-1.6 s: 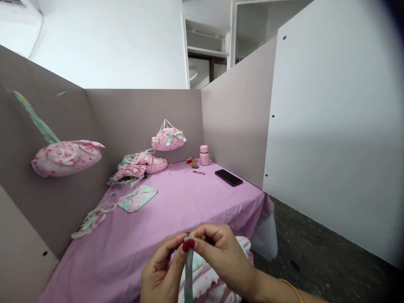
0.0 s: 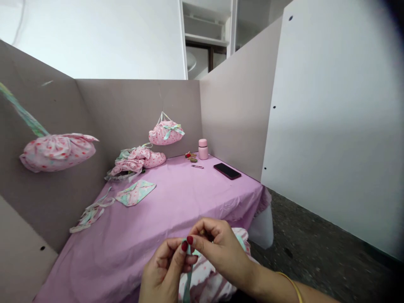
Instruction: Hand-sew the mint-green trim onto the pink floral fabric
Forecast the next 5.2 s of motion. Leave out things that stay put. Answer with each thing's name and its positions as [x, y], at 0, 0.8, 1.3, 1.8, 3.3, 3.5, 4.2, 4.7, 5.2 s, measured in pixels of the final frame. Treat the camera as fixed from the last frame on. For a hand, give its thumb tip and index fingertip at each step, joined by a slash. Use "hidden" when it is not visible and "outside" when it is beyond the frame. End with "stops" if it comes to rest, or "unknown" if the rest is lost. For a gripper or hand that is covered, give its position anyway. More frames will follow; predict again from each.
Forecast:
sewing needle with thread: hidden [192, 230] [192, 246] [192, 246] [196, 251] [197, 252] [198, 251] stops
left hand: [190, 244]/[191, 245] [189, 248]/[189, 247] [188, 246]/[186, 247] [188, 247]/[187, 246] [194, 251]/[195, 254] [196, 252]/[196, 259] [197, 252]/[195, 257] [195, 251]/[193, 254] [193, 254]/[195, 253]
right hand: [186, 238]/[190, 244] [190, 231]/[192, 236] [196, 246]/[190, 254] [195, 247]/[187, 253] [196, 252]/[192, 257] [198, 254]/[194, 258] [200, 254]/[195, 260] [199, 252]/[194, 257] [200, 250]/[191, 257]

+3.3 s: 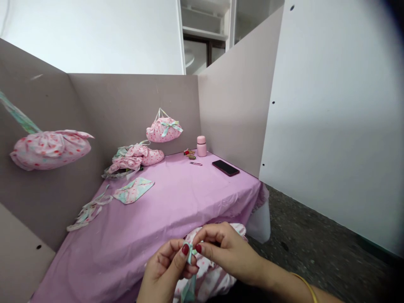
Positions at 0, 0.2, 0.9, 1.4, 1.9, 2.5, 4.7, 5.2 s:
mint-green trim strip: [190, 269] [191, 269] [192, 270] [192, 274] [189, 275] [193, 270] [178, 272] [168, 270]
left hand: [192, 248]/[193, 251] [194, 249]/[194, 255] [194, 248]/[193, 253] [193, 247]/[191, 250] [191, 250]/[193, 249] [195, 248]/[196, 253] [170, 232]/[169, 236] [154, 232]/[152, 237]

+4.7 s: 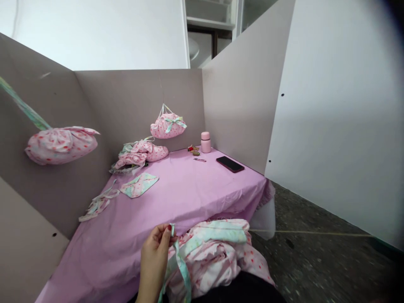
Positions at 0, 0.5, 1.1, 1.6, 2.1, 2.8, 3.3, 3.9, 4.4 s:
mint-green trim strip: [181, 263] [171, 261] [174, 261] [183, 270] [182, 270] [181, 271] [183, 271] [187, 270] [189, 270]
sewing needle with thread: hidden hidden [210, 217] [190, 236] [191, 240] [192, 240] [192, 239] [194, 241] [195, 241]
left hand: [173, 225]/[173, 229] [158, 225]/[157, 229] [176, 231]/[176, 232] [188, 241]/[189, 240] [188, 241]/[188, 239] [189, 241]/[189, 235] [189, 244]/[189, 239] [190, 242]/[190, 243] [192, 243]/[193, 246]

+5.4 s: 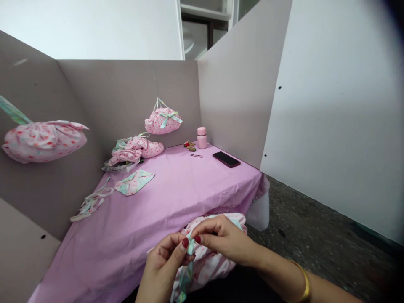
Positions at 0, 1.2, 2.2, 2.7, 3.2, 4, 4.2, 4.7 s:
mint-green trim strip: [188, 268] [189, 269] [172, 269] [160, 269] [155, 269] [169, 265] [173, 261] [176, 257]
sewing needle with thread: [194, 238] [192, 233] hidden hidden [267, 177] [193, 209] [181, 232] [185, 227]
left hand: [190, 240]/[191, 244] [193, 240]/[194, 244] [169, 231]/[170, 233] [148, 228]/[148, 229] [159, 225]/[159, 228] [173, 230]/[173, 231] [179, 231]/[177, 232] [180, 241]/[182, 230]

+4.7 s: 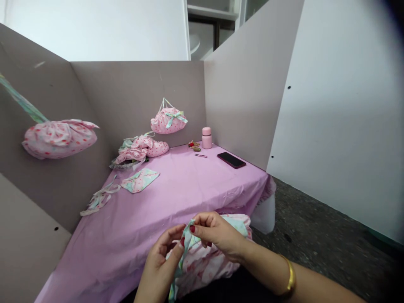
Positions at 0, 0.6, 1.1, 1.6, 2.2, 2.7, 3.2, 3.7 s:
mint-green trim strip: [182, 254] [189, 242] [190, 258] [188, 261] [190, 261] [188, 266] [183, 266] [185, 269]
sewing needle with thread: [191, 225] [191, 227] [188, 230] [191, 234] [192, 228] [197, 225] [195, 226] [206, 263]
left hand: [186, 239]/[187, 228] [190, 237]/[188, 240] [187, 239]/[191, 235] [189, 233]/[192, 234] [191, 237]/[191, 242] [186, 244]/[186, 250] [183, 245]/[182, 253] [183, 246]/[187, 245]
right hand: [188, 228]/[192, 235] [190, 231]/[188, 235] [191, 232]/[186, 230] [190, 239]/[193, 243] [192, 229]/[195, 234] [196, 225]/[200, 230] [194, 228]/[198, 234] [203, 259]/[202, 257]

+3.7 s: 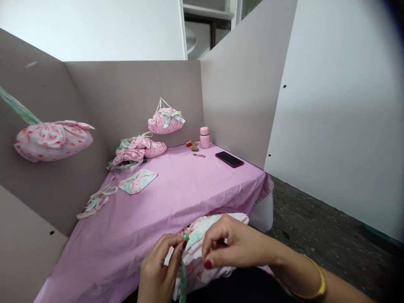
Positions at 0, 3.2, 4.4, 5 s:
mint-green trim strip: [183, 269] [191, 249] [196, 236] [199, 235]
pink floral fabric: [202, 251] [202, 251] [217, 248] [212, 255]
sewing needle with thread: [205, 263] [214, 217] [223, 208] [203, 235]
right hand: [201, 260]/[200, 257] [215, 217]/[212, 222] [222, 208]/[227, 217] [203, 235]/[202, 241]

